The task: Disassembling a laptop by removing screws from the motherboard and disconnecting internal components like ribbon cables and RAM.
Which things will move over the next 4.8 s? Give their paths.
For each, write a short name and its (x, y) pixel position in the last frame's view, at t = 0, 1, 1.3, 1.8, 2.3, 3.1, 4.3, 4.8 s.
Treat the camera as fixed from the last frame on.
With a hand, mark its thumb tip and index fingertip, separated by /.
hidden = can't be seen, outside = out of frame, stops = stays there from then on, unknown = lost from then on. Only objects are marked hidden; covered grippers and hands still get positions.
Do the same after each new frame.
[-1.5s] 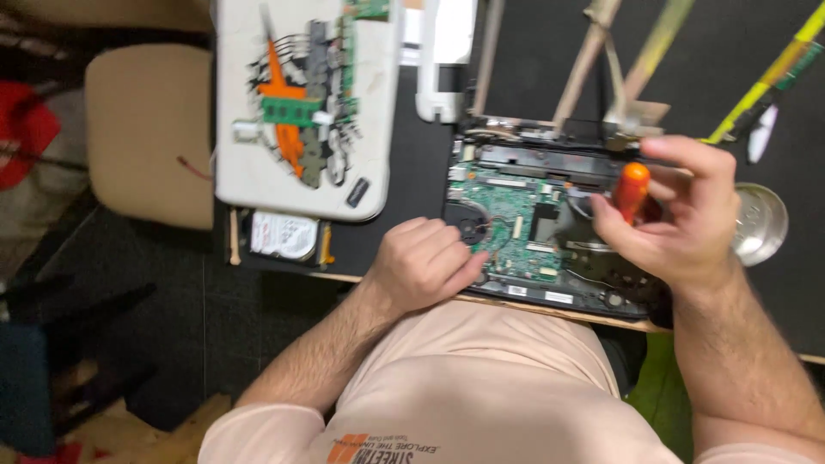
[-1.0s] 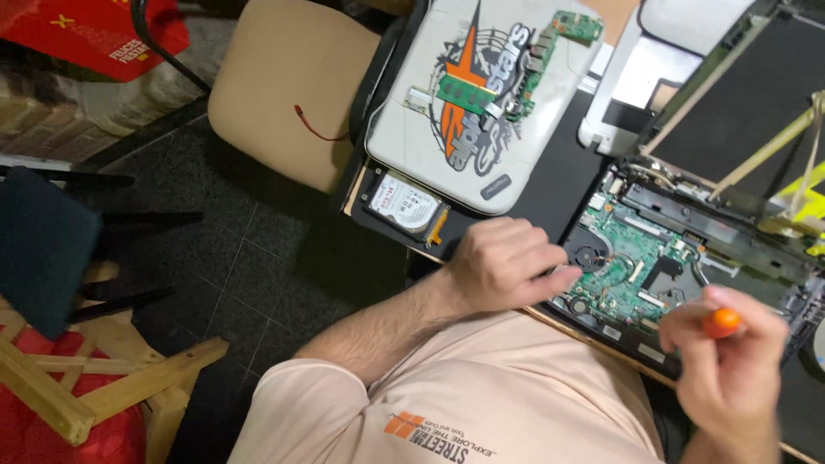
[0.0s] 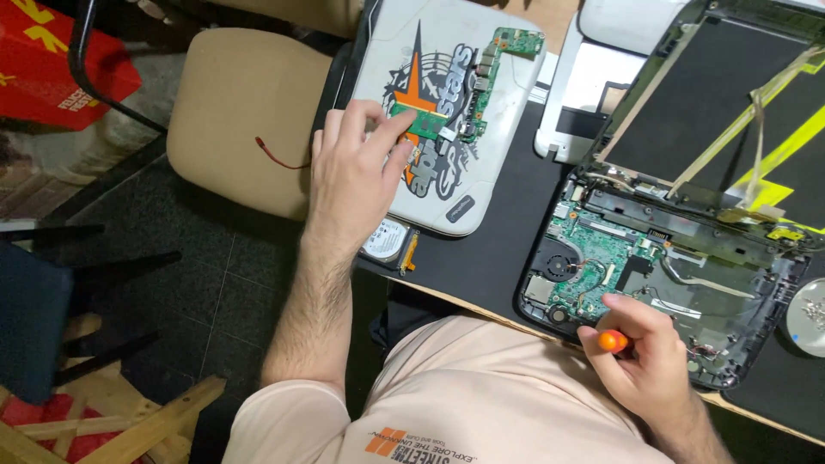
orange-handled screwdriver: (614, 342) (637, 351) (638, 330) (623, 314) (613, 305) (616, 294) (624, 288) (631, 286)
green RAM module: (419, 121) (444, 126) (580, 273) (592, 266) (597, 253) (597, 242) stops
left hand: (407, 148)/(409, 120) (423, 138)/(428, 137) (562, 272)/(568, 263) (575, 277)/(578, 252) (581, 249)/(582, 237) (559, 238)/(565, 234) (561, 236)/(563, 232) (570, 237)/(567, 238)
right hand: (588, 331)/(611, 297) (586, 333)/(612, 338) (618, 303)/(611, 293) (615, 288)/(616, 283) (611, 277)/(612, 276) (612, 267)/(612, 267) (617, 262)/(616, 261) (622, 260)/(627, 263)

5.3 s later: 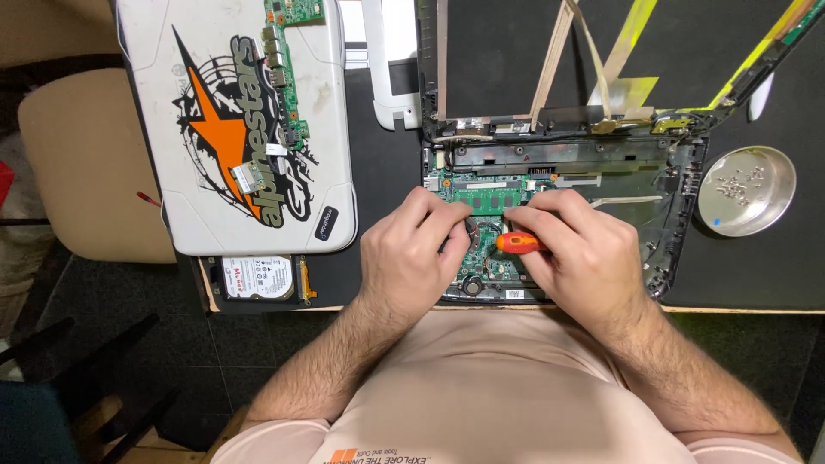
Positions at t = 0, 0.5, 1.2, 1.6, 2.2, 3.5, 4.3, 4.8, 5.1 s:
orange-handled screwdriver: (520, 242) (680, 234) (724, 295) (682, 274) (627, 290) (619, 317) (604, 328) (587, 309) (597, 253)
small wireless card with white label: (249, 177) (249, 177) (249, 177) (249, 177) hidden (536, 283) (543, 291) (530, 280) (504, 266)
left hand: (451, 214)/(464, 216) (458, 231)/(461, 223) (469, 306)/(440, 303) (415, 260)/(396, 262) (267, 207)/(251, 202) (526, 304)/(529, 267) (531, 306)/(541, 275) (523, 292)/(523, 266) (501, 279)/(503, 256)
right hand: (515, 222)/(512, 217) (640, 216)/(627, 204) (678, 256)/(709, 302) (655, 259)/(674, 275) (592, 276)/(600, 291) (547, 296)/(552, 270) (555, 299)/(560, 280) (549, 286)/(548, 259) (576, 231)/(574, 211)

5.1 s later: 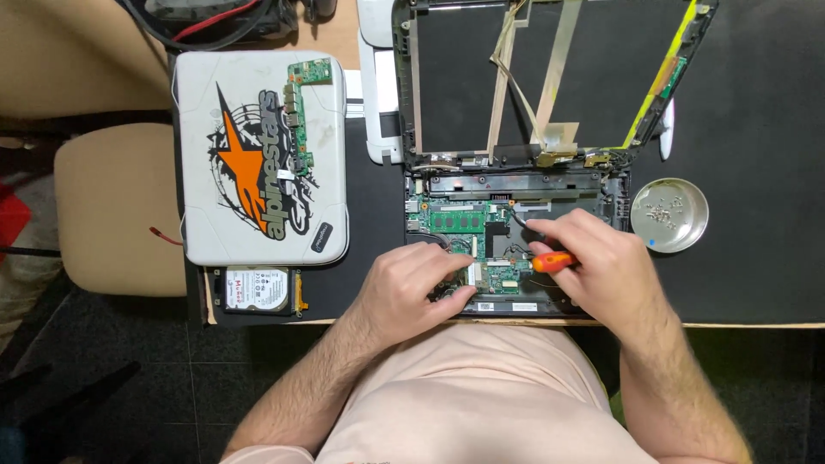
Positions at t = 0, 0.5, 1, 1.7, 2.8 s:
orange-handled screwdriver: (552, 262) (538, 266) (544, 277) (540, 281) (537, 257)
small wireless card with white label: (476, 275) (489, 257) (487, 248) (500, 254) (509, 235)
left hand: (472, 283)/(472, 262) (485, 267)/(483, 245) (476, 260)/(475, 238) (492, 262)/(491, 242) (469, 248)/(468, 246)
right hand: (534, 244)/(531, 227) (520, 251)/(514, 235) (528, 268)/(519, 262) (515, 260)/(508, 244) (528, 246)/(526, 224)

